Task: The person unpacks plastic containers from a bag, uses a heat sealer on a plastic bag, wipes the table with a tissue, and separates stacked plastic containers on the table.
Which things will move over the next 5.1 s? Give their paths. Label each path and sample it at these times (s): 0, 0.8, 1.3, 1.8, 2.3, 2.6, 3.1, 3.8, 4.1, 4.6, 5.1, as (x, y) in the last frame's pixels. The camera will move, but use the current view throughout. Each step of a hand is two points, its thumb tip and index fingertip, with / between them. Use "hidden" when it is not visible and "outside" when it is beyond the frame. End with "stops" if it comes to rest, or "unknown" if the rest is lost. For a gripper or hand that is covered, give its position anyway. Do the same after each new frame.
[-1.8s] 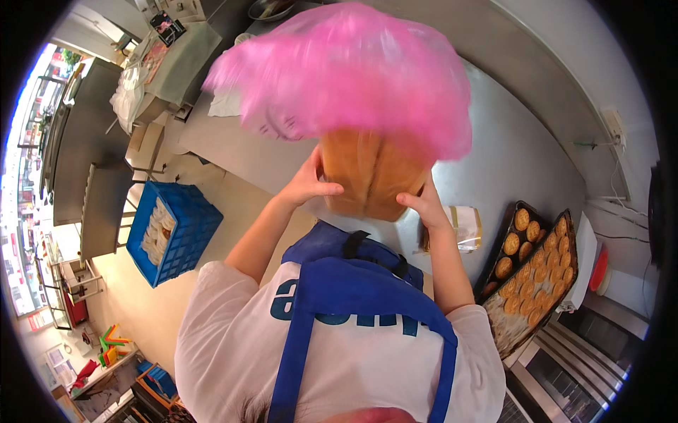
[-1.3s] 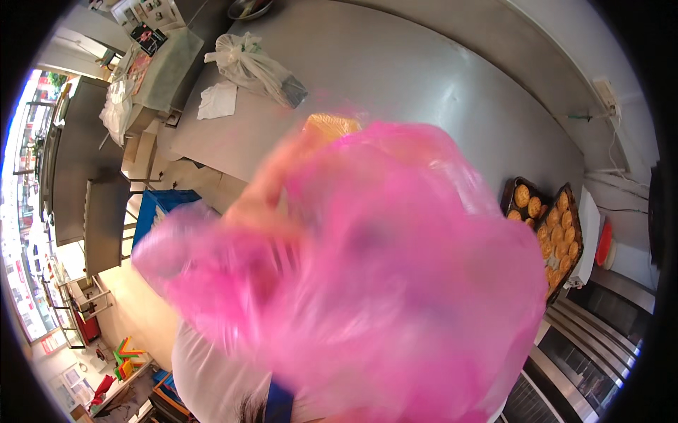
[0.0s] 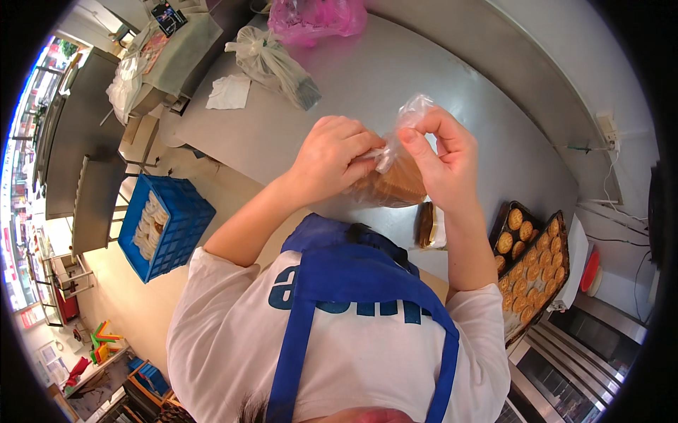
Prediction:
stack of yellow plastic containers: (390, 180) (378, 187) (406, 185) (383, 171) (374, 167) (389, 163) (378, 166) (241, 110) (197, 100) stops
clear plastic container wrapper: (390, 164) (380, 171) (392, 170) (376, 157) (369, 188) (380, 186) (369, 205) (259, 153) (219, 131) (229, 124) (229, 124)
translucent white carrier bag: (273, 66) (273, 66) (273, 66) (273, 66) (273, 66) (273, 66) (273, 66) (273, 66) (273, 66) (269, 64) (307, 115)
blue heat sealer with black cord: (286, 78) (286, 78) (286, 78) (286, 78) (286, 78) (286, 78) (286, 78) (286, 78) (286, 78) (279, 77) (313, 127)
left hand: (367, 161)/(380, 139) (371, 147)/(372, 143) (379, 148)/(382, 134) (328, 178)/(322, 109) (338, 206)/(337, 159) (345, 205)/(313, 95) (351, 196)/(342, 143) (236, 141)/(229, 126) (196, 127)/(190, 116) (237, 189)/(235, 182) (291, 131)/(293, 119)
right hand: (402, 135)/(408, 137) (391, 161)/(401, 152) (415, 165)/(417, 158) (423, 197)/(465, 154) (378, 211)/(394, 176) (412, 187)/(426, 169) (402, 200)/(428, 180) (273, 161)/(290, 128) (249, 143)/(255, 112) (276, 51)/(281, 48) (321, 106)/(325, 105)

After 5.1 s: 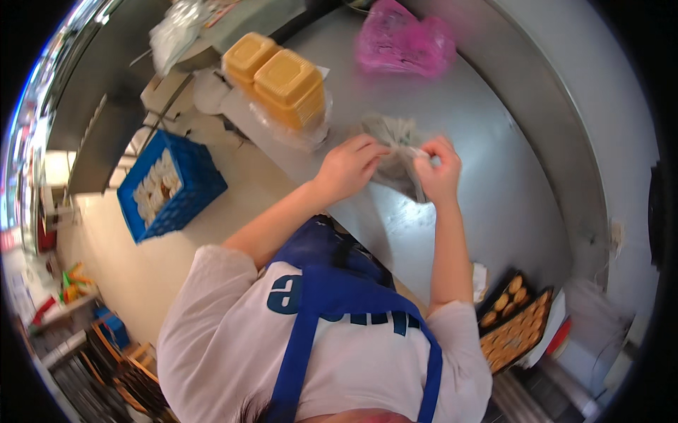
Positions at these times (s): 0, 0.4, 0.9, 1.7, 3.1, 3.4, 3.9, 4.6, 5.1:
translucent white carrier bag: (396, 154) (411, 230) (407, 218) (412, 224) (413, 228) (409, 220) (410, 214) (395, 212) (352, 247)
blue heat sealer with black cord: (398, 169) (411, 238) (413, 230) (413, 230) (402, 220) (413, 222) (402, 223) (383, 213) (339, 241)
left hand: (378, 166)/(385, 156) (412, 226)/(414, 211) (398, 226)/(403, 222) (361, 208)/(362, 204) (371, 244)/(386, 240) (354, 213)/(356, 187) (349, 191)/(354, 194) (373, 178)/(367, 175) (304, 267)/(305, 270)
right hand: (420, 158)/(423, 158) (438, 224)/(440, 223) (429, 228)/(430, 225) (462, 242)/(465, 243) (410, 230)/(412, 211) (416, 227)/(420, 213) (418, 227)/(425, 214) (405, 225)/(400, 210) (375, 247)/(359, 238)

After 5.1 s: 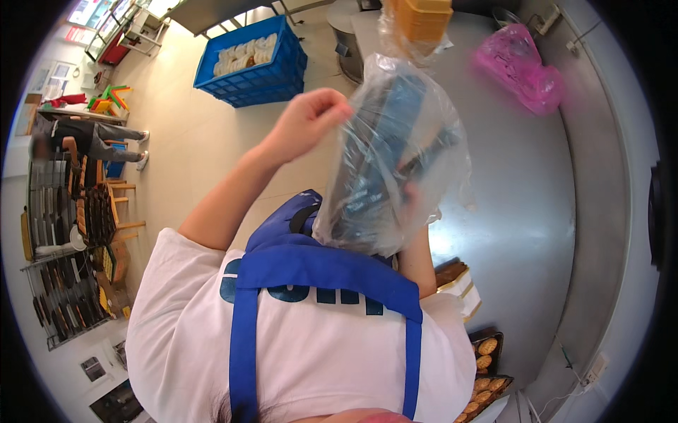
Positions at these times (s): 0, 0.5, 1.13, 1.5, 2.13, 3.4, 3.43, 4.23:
translucent white carrier bag: (390, 157) (247, 129) (167, 136) (183, 102) (236, 38) (313, 48) (312, 48) (293, 44)
blue heat sealer with black cord: (379, 153) (280, 135) (234, 147) (244, 129) (290, 72) (254, 109) (252, 108) (248, 91)
left hand: (347, 112)/(345, 118) (213, 176)/(213, 160) (130, 109)/(128, 106) (151, 52)/(149, 47) (213, 89)/(215, 89) (290, 73)/(287, 76) (288, 74)/(285, 77) (278, 62)/(277, 64)
right hand: (408, 177)/(398, 162) (300, 151)/(290, 140) (251, 148)/(243, 139) (255, 131)/(251, 118) (306, 71)/(299, 66) (275, 107)/(268, 116) (274, 105)/(266, 115) (265, 87)/(262, 93)

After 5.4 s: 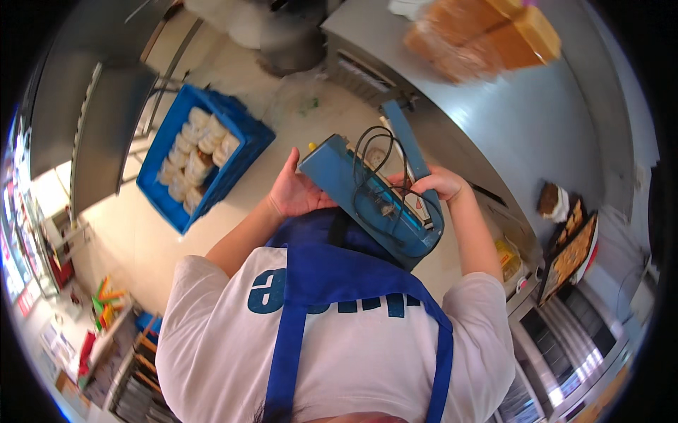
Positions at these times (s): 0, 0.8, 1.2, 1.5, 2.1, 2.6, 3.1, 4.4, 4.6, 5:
pink plastic bag: (520, 11) (520, 11) (520, 11) (520, 11) (520, 11) (520, 11) (520, 11) outside (247, 41) (236, 99)
blue heat sealer with black cord: (373, 192) (528, 158) (537, 143) (537, 143) (567, 146) (531, 127) (524, 90) (529, 81) stops
left hand: (295, 146)/(345, 164) (517, 106)/(520, 127) (517, 112)/(512, 122) (509, 144)/(506, 140) (588, 79)/(584, 73) unknown
right hand: (415, 191)/(391, 180) (535, 169)/(531, 162) (539, 147)/(534, 148) (538, 147)/(540, 143) (526, 174)/(521, 173) (500, 148)/(520, 145) (505, 114)/(516, 103) (490, 160)/(493, 152) (479, 153)/(479, 147) (488, 175)/(477, 178)

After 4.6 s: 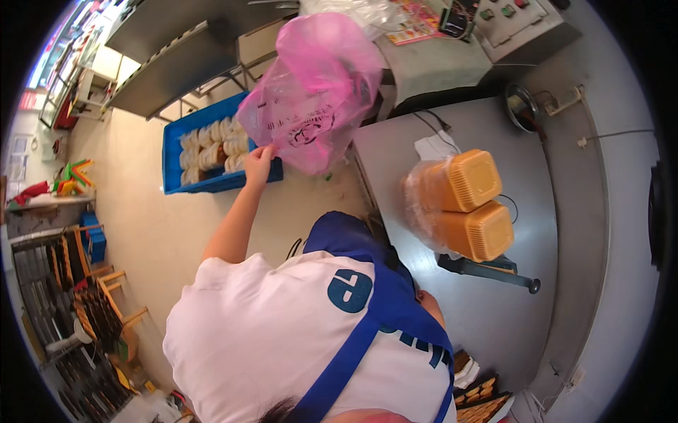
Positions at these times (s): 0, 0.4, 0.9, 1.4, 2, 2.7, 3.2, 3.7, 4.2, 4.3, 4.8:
pink plastic bag: (315, 95) (281, 128) (305, 212) stops
stack of yellow plastic containers: (466, 205) (466, 205) (466, 205) (466, 205) (466, 205) (466, 205) (466, 205) (466, 205) (466, 205) (466, 205) (447, 160)
clear plastic container wrapper: (426, 205) (426, 205) (426, 205) (426, 205) (426, 205) (426, 205) (426, 205) (426, 205) (426, 205) (426, 205) (405, 196)
left hand: (275, 145)/(279, 148) (285, 156)/(283, 155) (325, 183)/(326, 179) (381, 244)/(386, 241) (446, 276)/(464, 269) (465, 293)/(485, 278) (370, 326)/(373, 320) (321, 323)/(320, 312) (372, 258)/(368, 254) (379, 225)/(374, 213) (381, 131)/(391, 131)
right hand: (411, 298)/(417, 294) (406, 319)/(399, 316) (462, 287)/(455, 279) (443, 267)/(436, 261) (427, 354)/(434, 353) (453, 377)/(457, 387) (454, 368)/(473, 373) (479, 289)/(497, 284) (424, 303)/(432, 294) (430, 288)/(441, 277) (403, 217)/(428, 204)

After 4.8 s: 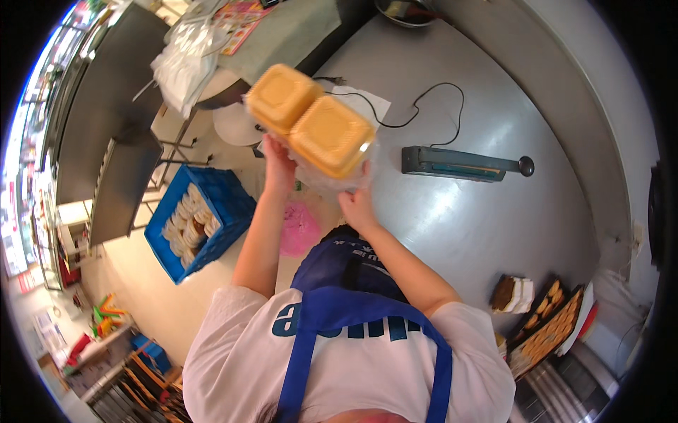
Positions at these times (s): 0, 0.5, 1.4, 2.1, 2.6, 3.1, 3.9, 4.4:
stack of yellow plastic containers: (312, 121) (275, 107) (282, 108) stops
clear plastic container wrapper: (331, 171) (317, 151) (315, 144) stops
white tissue: (362, 105) (359, 107) (488, 240) (524, 137) (482, 210) (450, 231) (457, 266) (448, 265)
left hand: (264, 135)/(281, 124) (238, 138)/(257, 126) (421, 233)/(421, 225) (424, 256)/(419, 250) (400, 278)/(398, 267) (337, 264)/(335, 253) (255, 31)/(253, 22) (251, 5)/(247, 5)
right hand: (345, 189)/(361, 161) (345, 135)/(347, 114) (472, 245)/(487, 234) (511, 133)/(521, 124) (464, 208)/(483, 194) (431, 231)/(450, 213) (447, 254)/(468, 255) (443, 252)/(461, 259)

